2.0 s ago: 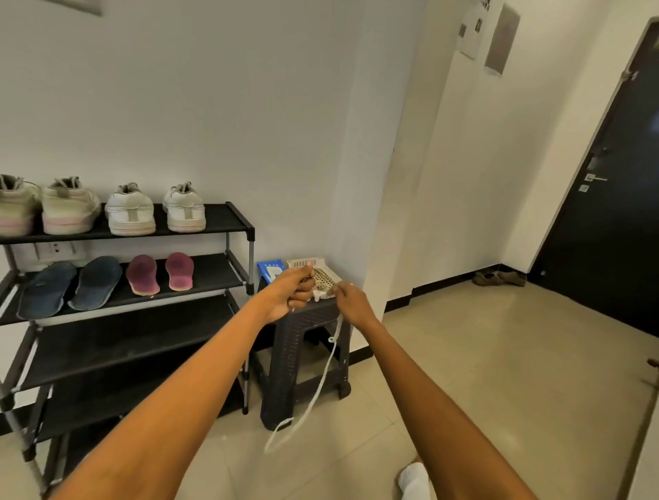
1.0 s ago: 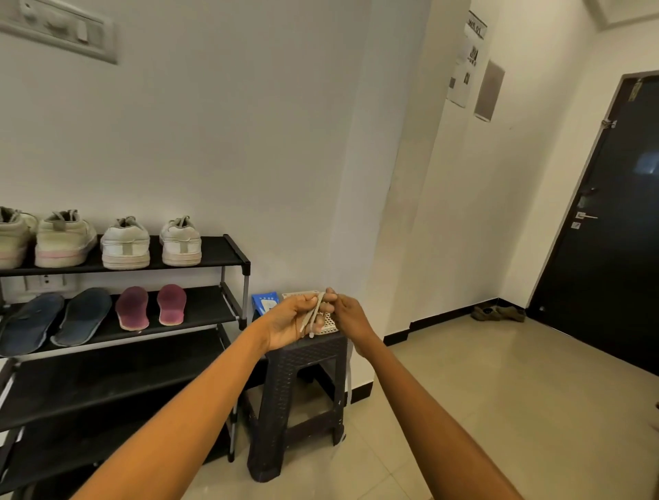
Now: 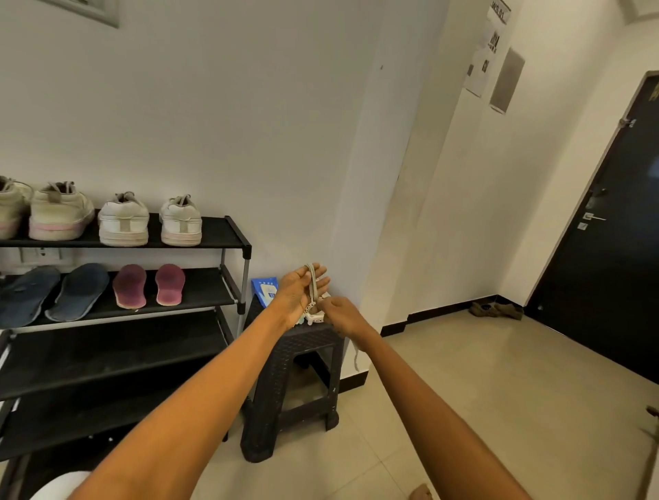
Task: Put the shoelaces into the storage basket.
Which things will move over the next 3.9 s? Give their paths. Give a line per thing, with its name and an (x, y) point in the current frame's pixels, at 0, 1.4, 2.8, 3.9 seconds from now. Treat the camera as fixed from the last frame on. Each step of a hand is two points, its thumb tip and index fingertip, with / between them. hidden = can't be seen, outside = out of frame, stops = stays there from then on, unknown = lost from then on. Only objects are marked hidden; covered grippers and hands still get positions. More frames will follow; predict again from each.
white shoelace: (312, 290) (336, 314) (340, 306) (326, 312)
left hand: (311, 275)/(321, 269) (337, 286)/(344, 315) (317, 303)/(320, 294) (319, 306)/(318, 299)
right hand: (317, 302)/(314, 317) (342, 298)/(338, 302) (343, 302)/(341, 300) (330, 297)/(330, 300)

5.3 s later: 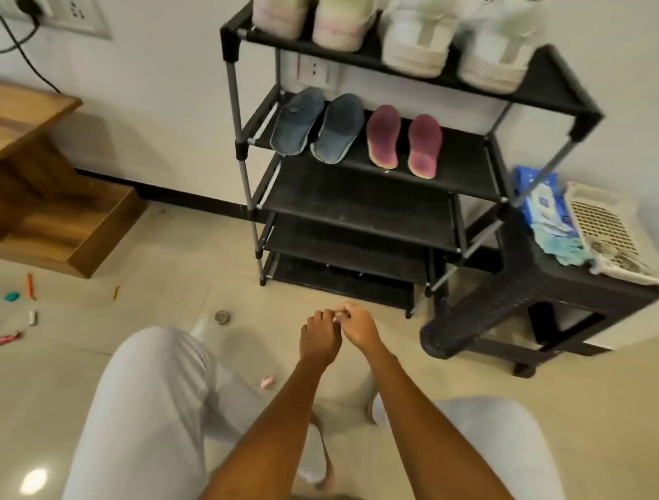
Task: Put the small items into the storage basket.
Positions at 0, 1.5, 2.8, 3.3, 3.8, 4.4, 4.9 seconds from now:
small pink item: (268, 382) (260, 386) (486, 245) (627, 202) (605, 216) (598, 217) (624, 219)
small pink item: hidden (289, 351) (516, 251) outside (617, 224) (614, 225) (646, 229)
left hand: (335, 319)/(331, 313) (264, 378)/(256, 386) (476, 258)/(471, 229) (606, 217)/(608, 198) (595, 221)/(588, 211) (589, 222)/(587, 204) (507, 245)/(506, 235)
right hand: (341, 312)/(334, 311) (286, 363)/(288, 350) (487, 248)/(486, 244) (630, 222)/(640, 209) (605, 226)/(614, 220) (604, 227)/(608, 212) (525, 243)/(514, 234)

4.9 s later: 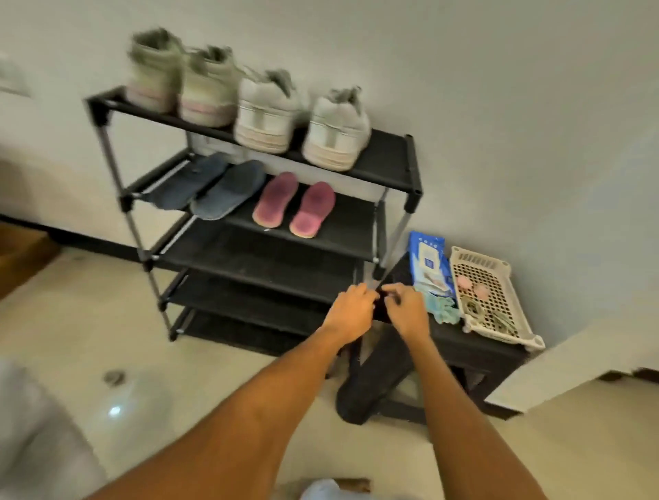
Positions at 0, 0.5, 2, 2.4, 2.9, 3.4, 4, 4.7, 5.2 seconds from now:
small tape roll: (114, 378) (114, 378) (57, 445) (76, 441) (116, 376) (171, 331) (210, 250) (461, 251) (532, 286)
small white eraser: hidden hidden hidden (37, 468) (88, 385) (137, 325) (180, 231) (459, 211) (519, 252)
left hand: (370, 304)/(374, 294) (129, 335)/(125, 327) (52, 465)/(23, 465) (52, 475)/(22, 481) (104, 390)/(84, 373) (150, 335)/(133, 310) (189, 261)/(185, 234) (455, 244)/(439, 205) (513, 274)/(502, 243)
right hand: (389, 302)/(381, 293) (143, 327)/(140, 321) (52, 451)/(50, 439) (71, 449)/(69, 435) (104, 384)/(109, 368) (164, 336)/(170, 319) (201, 252)/(207, 242) (459, 242)/(459, 242) (528, 281)/(532, 278)

